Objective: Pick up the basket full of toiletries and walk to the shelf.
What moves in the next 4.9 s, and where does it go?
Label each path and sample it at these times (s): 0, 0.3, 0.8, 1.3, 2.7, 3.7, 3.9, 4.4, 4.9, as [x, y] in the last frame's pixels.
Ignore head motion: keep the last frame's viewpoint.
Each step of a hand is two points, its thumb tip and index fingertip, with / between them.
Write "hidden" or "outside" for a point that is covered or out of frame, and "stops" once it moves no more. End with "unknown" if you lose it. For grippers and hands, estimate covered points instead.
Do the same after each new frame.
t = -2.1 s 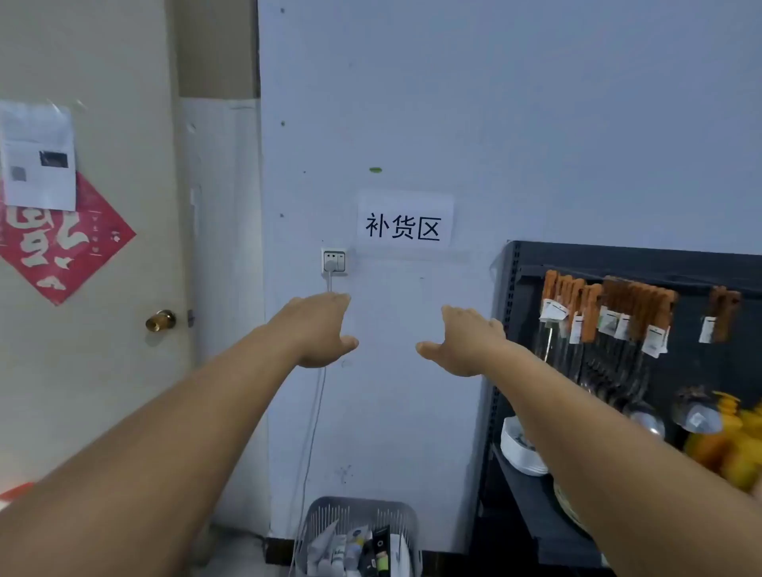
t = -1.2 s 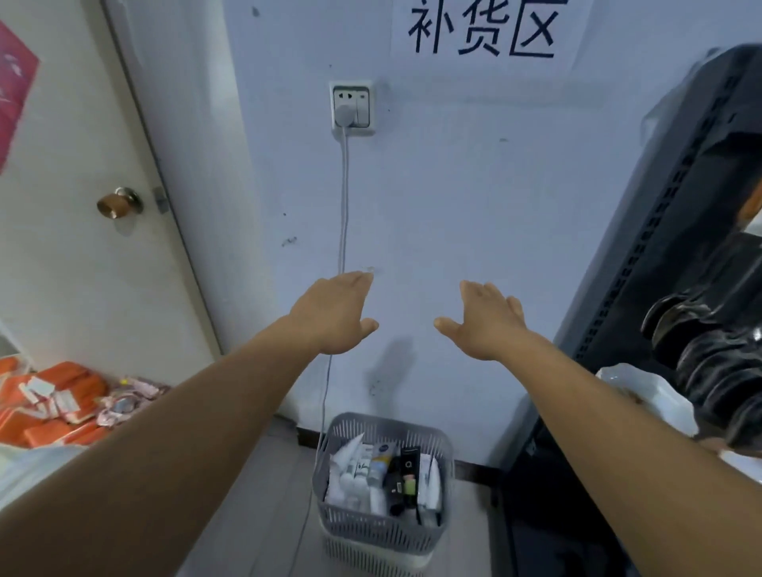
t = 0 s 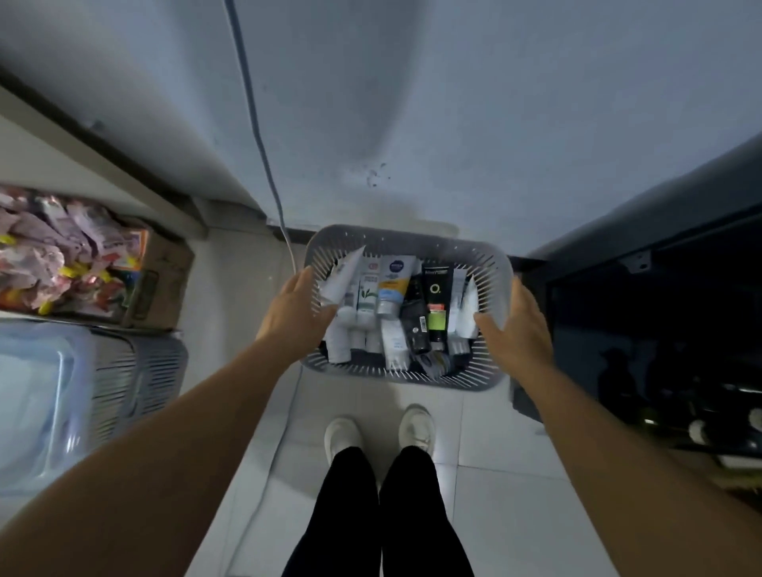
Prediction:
gray plastic basket: [402, 309] [405, 307] [407, 307] [412, 318] outside hidden hidden hidden hidden
left hand: [334, 303]/[312, 263] [328, 326]/[305, 284] [301, 308]/[296, 271] [297, 317]/[298, 283] outside unknown
right hand: [477, 312]/[514, 273] [483, 330]/[520, 295] [504, 325]/[517, 293] [526, 333]/[533, 304] outside unknown

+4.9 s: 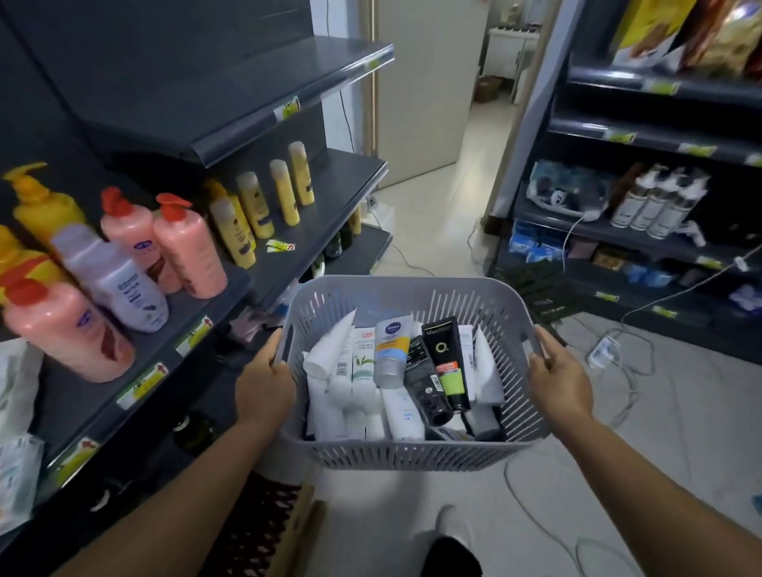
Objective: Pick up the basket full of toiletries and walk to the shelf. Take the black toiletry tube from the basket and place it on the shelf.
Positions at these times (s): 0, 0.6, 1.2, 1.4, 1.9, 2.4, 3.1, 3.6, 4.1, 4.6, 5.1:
gray plastic basket: [408, 371] [386, 288] [353, 268] [352, 269] [355, 280] [354, 276] [354, 293] stops
black tube with red label: [446, 360] [446, 360] [446, 360] [446, 360] [446, 360] [446, 360] [345, 312] [354, 327] [327, 278] [323, 140] [353, 21]
black tube with purple label: [425, 383] [425, 383] [425, 383] [425, 383] [425, 383] [425, 383] [336, 332] [344, 338] [323, 295] [308, 164] [332, 32]
left hand: [279, 363]/[279, 327] [301, 312]/[285, 294] [296, 300]/[276, 291] [310, 303]/[288, 298] [334, 323]/[312, 322] [341, 319]/[313, 317] [375, 267]/[357, 277] [371, 272]/[354, 286] [357, 233]/[349, 232] [350, 125]/[339, 120] [358, 18]/[350, 9]
right hand: [540, 351]/[534, 322] [457, 243]/[446, 230] [399, 218]/[386, 211] [390, 217]/[377, 212] [378, 227]/[366, 222] [380, 230]/[366, 220] [368, 266]/[346, 253] [364, 272]/[351, 269] [348, 230]/[357, 219] [354, 109]/[346, 104] [368, 15]/outside

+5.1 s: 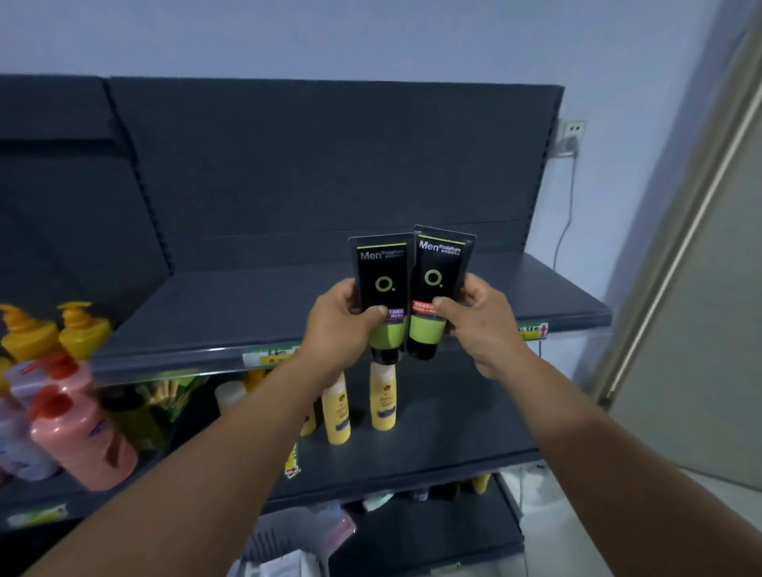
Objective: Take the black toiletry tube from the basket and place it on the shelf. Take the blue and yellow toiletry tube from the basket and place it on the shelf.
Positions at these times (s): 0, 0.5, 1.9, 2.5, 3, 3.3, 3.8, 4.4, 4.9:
black tube with red label: [435, 289] [521, 240] [527, 263] [538, 261] stops
black tube with purple label: [383, 294] [474, 234] [513, 240] stops
left hand: [385, 304]/[382, 286] [478, 237]/[476, 223] [494, 249]/[474, 225] [380, 334]/[357, 288] [233, 493]/[204, 441] outside/[164, 546] outside outside outside
right hand: [432, 299]/[432, 280] [535, 236]/[533, 222] [532, 266]/[541, 243] [434, 349]/[461, 297] [280, 484]/[302, 412] [246, 572]/[265, 496] outside outside outside

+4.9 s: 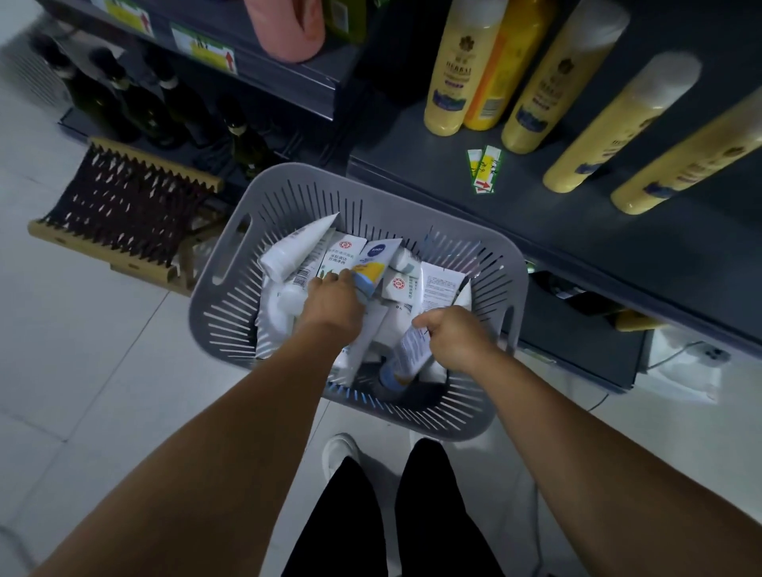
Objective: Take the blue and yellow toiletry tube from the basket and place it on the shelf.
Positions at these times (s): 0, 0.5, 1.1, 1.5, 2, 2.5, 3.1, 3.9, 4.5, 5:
blue and yellow Nivea tube: [371, 268] [376, 283] [423, 213] hidden hidden hidden hidden outside stops
blue and yellow Nivea tube: [407, 358] [407, 343] [460, 261] outside hidden outside outside outside outside outside
left hand: [355, 299]/[344, 278] [357, 315]/[337, 301] [410, 301]/[403, 247] outside unknown
right hand: [437, 337]/[416, 326] [420, 311]/[421, 317] [504, 212]/[482, 198] unknown

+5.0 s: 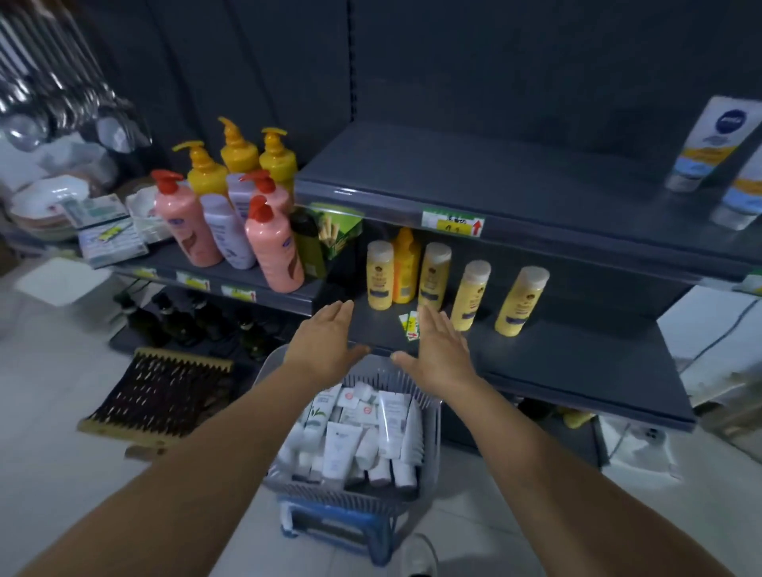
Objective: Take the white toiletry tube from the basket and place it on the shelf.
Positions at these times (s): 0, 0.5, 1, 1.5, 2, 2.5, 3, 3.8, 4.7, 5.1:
white toiletry tube: [296, 389] [296, 389] [296, 389] [302, 384] [301, 390] [306, 385] [346, 305] [549, 134] [596, 135] [606, 115]
white toiletry tube: [341, 452] [341, 452] [341, 452] [335, 459] [336, 457] [339, 435] [376, 322] [581, 162] [630, 157] [631, 144]
left hand: [369, 342]/[348, 292] [321, 412]/[302, 377] [314, 417]/[306, 392] [297, 413]/[294, 388] [294, 407]/[288, 393] [310, 418]/[296, 399] [352, 335]/[347, 295] [539, 154]/[555, 113] [582, 165]/[581, 145] [591, 146]/[590, 129]
right hand: [393, 348]/[425, 298] [363, 409]/[382, 366] [340, 445]/[350, 404] [328, 437]/[331, 415] [343, 439]/[337, 419] [345, 412]/[343, 411] [386, 298]/[378, 297] [617, 118]/[596, 115] [609, 183]/[627, 167] [615, 168]/[630, 156]

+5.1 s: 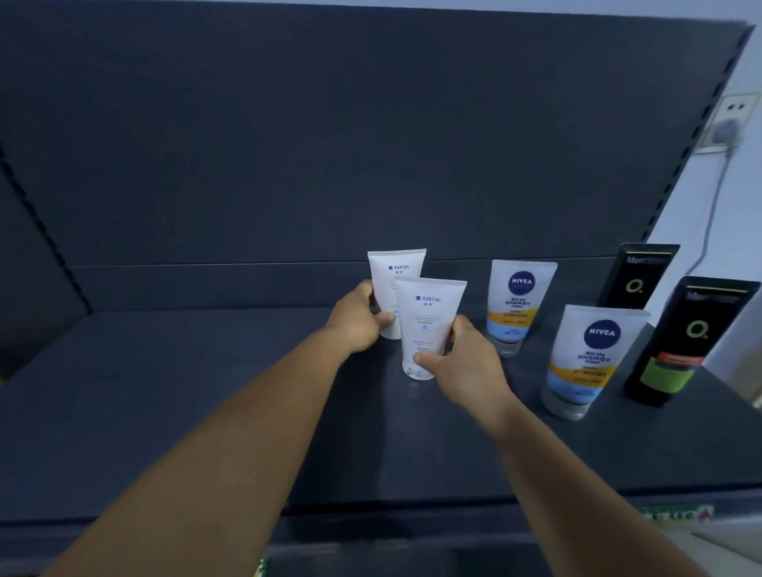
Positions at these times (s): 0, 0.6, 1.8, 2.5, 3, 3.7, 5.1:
white toiletry tube: [426, 325] [411, 336] stops
white toiletry tube: outside outside outside outside outside outside [309, 401]
white toiletry tube: outside outside outside outside outside outside [435, 405]
left hand: [392, 316]/[388, 292] [332, 358]/[311, 305] outside outside outside outside [296, 371]/[282, 309]
right hand: [419, 354]/[434, 330] [378, 402]/[427, 346] outside outside outside outside [468, 373]/[452, 349]

